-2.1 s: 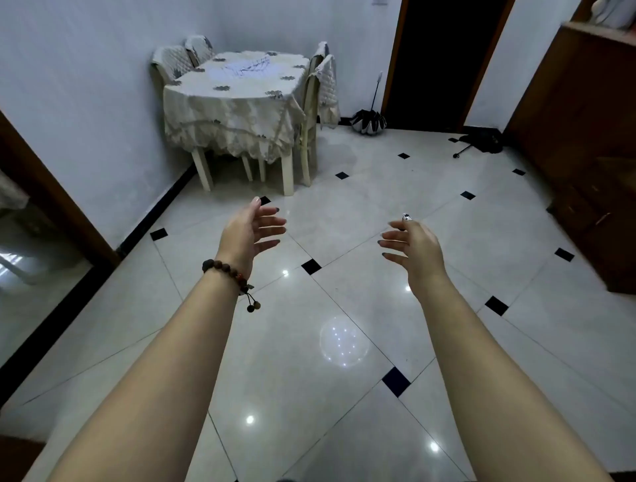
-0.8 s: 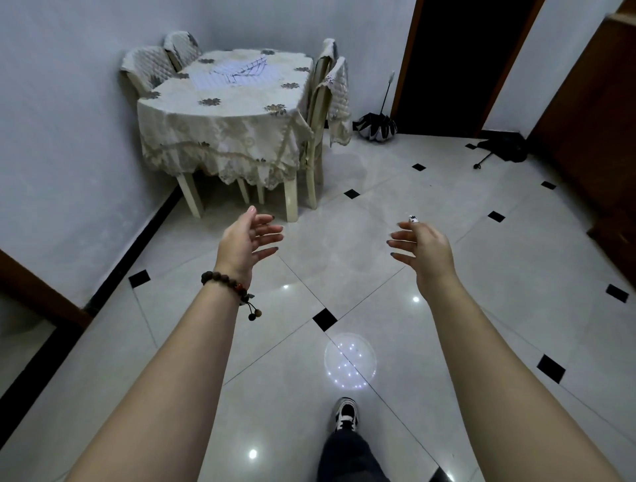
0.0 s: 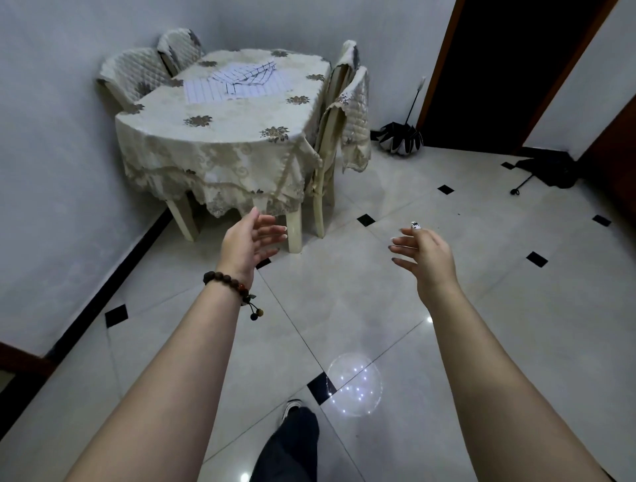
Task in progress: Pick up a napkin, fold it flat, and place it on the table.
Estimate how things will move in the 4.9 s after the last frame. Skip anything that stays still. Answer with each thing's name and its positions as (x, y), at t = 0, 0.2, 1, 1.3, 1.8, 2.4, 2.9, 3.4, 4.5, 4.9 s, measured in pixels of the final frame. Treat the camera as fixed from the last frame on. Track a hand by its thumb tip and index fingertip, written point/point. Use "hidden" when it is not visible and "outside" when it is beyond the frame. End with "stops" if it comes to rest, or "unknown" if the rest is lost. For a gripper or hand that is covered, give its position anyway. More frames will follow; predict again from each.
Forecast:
left hand: (256, 209)/(277, 221) (255, 171)/(274, 183) (293, 95)/(304, 106) (303, 72)/(314, 80) (281, 68)/(291, 75) (245, 54)/(254, 60) (239, 53)/(246, 59) (273, 54)/(278, 59) (277, 53)/(280, 57) (283, 73)/(283, 76)
right hand: (412, 227)/(399, 232) (395, 190)/(385, 195) (384, 106)/(377, 110) (382, 80)/(376, 83) (349, 69)/(345, 69) (304, 52)/(300, 52) (289, 48)/(286, 49) (304, 44)/(301, 46) (295, 47)/(293, 50) (295, 80)/(288, 77)

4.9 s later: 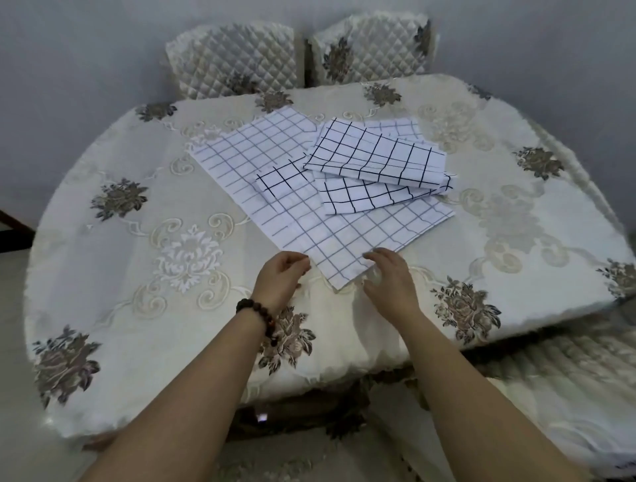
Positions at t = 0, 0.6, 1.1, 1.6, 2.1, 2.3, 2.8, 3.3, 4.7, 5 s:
white napkin with black grid: (340, 229) (340, 226) (330, 218) (299, 205) (236, 191) (228, 182) (210, 124) (219, 120) (263, 306) (266, 302)
left hand: (304, 260)/(307, 261) (322, 267)/(326, 242) (318, 228)/(317, 222) (232, 166)/(231, 165) (24, 92)/(26, 94) outside outside outside (116, 299)/(118, 305) (139, 280)/(140, 284)
right hand: (367, 282)/(364, 258) (338, 255)/(331, 250) (318, 225)/(313, 219) (339, 211)/(342, 203) (356, 171)/(352, 173) (348, 109)/(343, 104) outside (319, 2)/outside (343, 281)/(339, 288) (332, 261)/(330, 262)

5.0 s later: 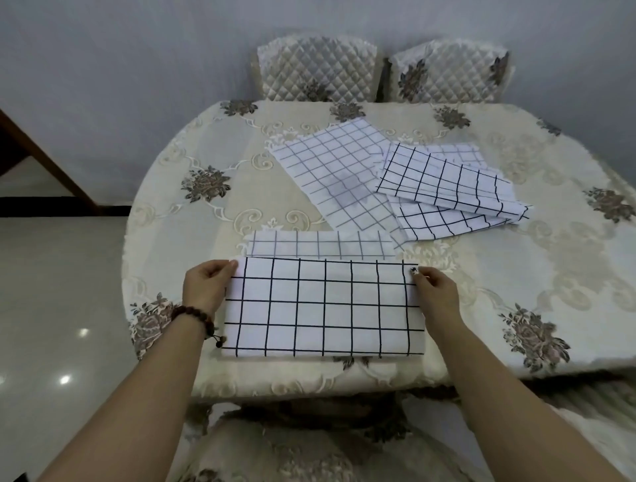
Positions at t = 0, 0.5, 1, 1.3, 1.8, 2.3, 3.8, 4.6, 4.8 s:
white napkin with black grid: (325, 301) (320, 282) stops
left hand: (235, 262)/(236, 266) (246, 235)/(242, 237) (247, 232)/(243, 233) (245, 232)/(239, 234) (307, 286)/(312, 271) (316, 306)/(310, 279) (287, 321)/(274, 293) (239, 319)/(219, 295) (230, 300)/(211, 288)
right hand: (414, 271)/(412, 272) (392, 237)/(394, 238) (389, 234)/(390, 237) (389, 232)/(395, 237) (343, 274)/(341, 269) (322, 302)/(328, 275) (338, 323)/(350, 302) (401, 315)/(420, 292) (412, 293)/(423, 286)

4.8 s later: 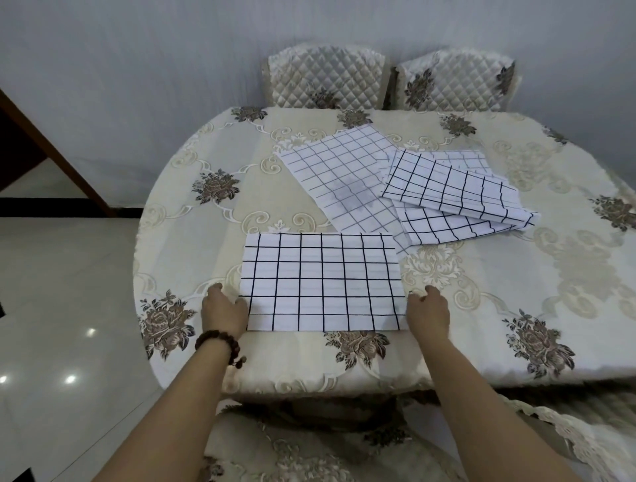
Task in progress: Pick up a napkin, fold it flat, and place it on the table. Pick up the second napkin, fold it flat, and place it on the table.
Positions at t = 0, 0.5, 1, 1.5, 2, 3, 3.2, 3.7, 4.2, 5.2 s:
white napkin with black grid: (323, 280) (322, 290) (322, 304) stops
left hand: (237, 298)/(219, 286) (242, 313)/(241, 318) (240, 318)/(239, 321) (262, 303)/(255, 289) (309, 319)/(297, 298) (294, 317)/(277, 284) (294, 314)/(278, 282) (268, 266)/(281, 261) (389, 279)/(401, 282) outside
right hand: (415, 295)/(426, 289) (401, 313)/(408, 321) (405, 334)/(410, 348) (398, 310)/(410, 303) (319, 322)/(331, 296) (358, 314)/(371, 282) (359, 313)/(372, 282) (408, 273)/(398, 262) (563, 338)/(536, 325) unknown

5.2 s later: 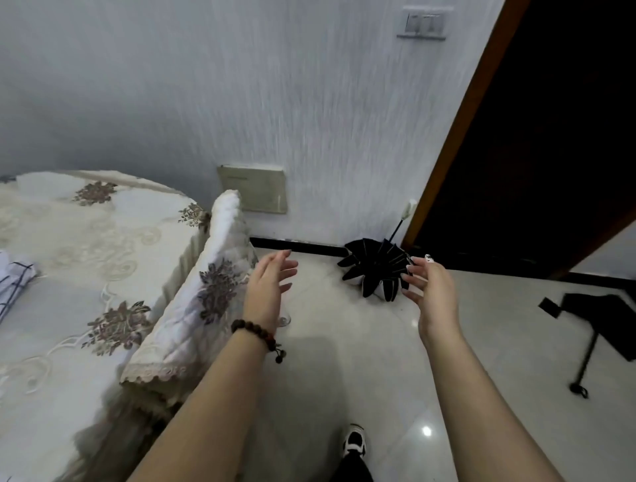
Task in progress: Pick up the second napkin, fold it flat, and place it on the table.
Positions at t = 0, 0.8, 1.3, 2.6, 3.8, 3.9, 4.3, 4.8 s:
white napkin with black grid: (12, 278) (12, 278) (12, 278) outside (80, 313) (85, 314) (94, 327) (115, 335)
left hand: (282, 253)/(294, 255) (239, 193)/(249, 191) (84, 202)/(92, 197) outside outside outside outside outside
right hand: (425, 261)/(411, 259) (347, 170)/(340, 175) (189, 145)/(184, 150) outside/(2, 274) (130, 232)/(131, 232) (132, 230)/(135, 230) (108, 225)/(113, 226) (96, 230)/(100, 227)

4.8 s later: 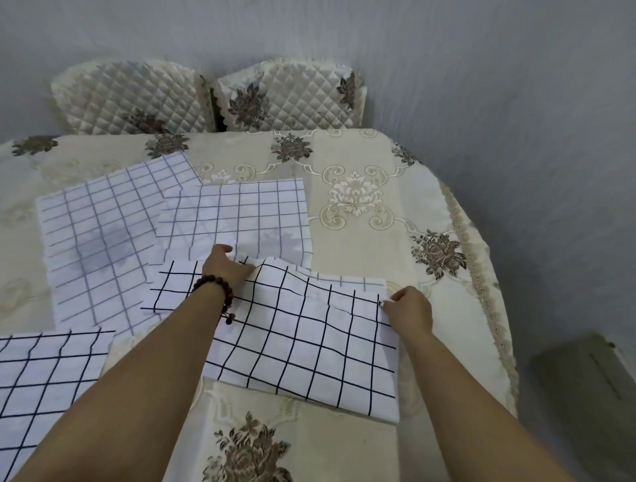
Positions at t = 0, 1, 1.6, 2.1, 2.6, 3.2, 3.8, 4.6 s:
white napkin with black grid: (303, 333) (283, 200) (264, 120) (319, 359) outside (314, 477) (300, 377) (300, 367)
left hand: (253, 263)/(229, 248) (122, 78)/(123, 90) outside (31, 260)/(45, 265) (62, 427)/(72, 430) (134, 398)/(135, 402) (194, 328)/(190, 332) (208, 314)/(201, 317)
right hand: (386, 302)/(393, 301) (417, 77)/(420, 74) outside (560, 245)/(536, 224) (612, 476)/(522, 372) (459, 353)/(463, 350) (382, 293)/(385, 292) (376, 288)/(374, 289)

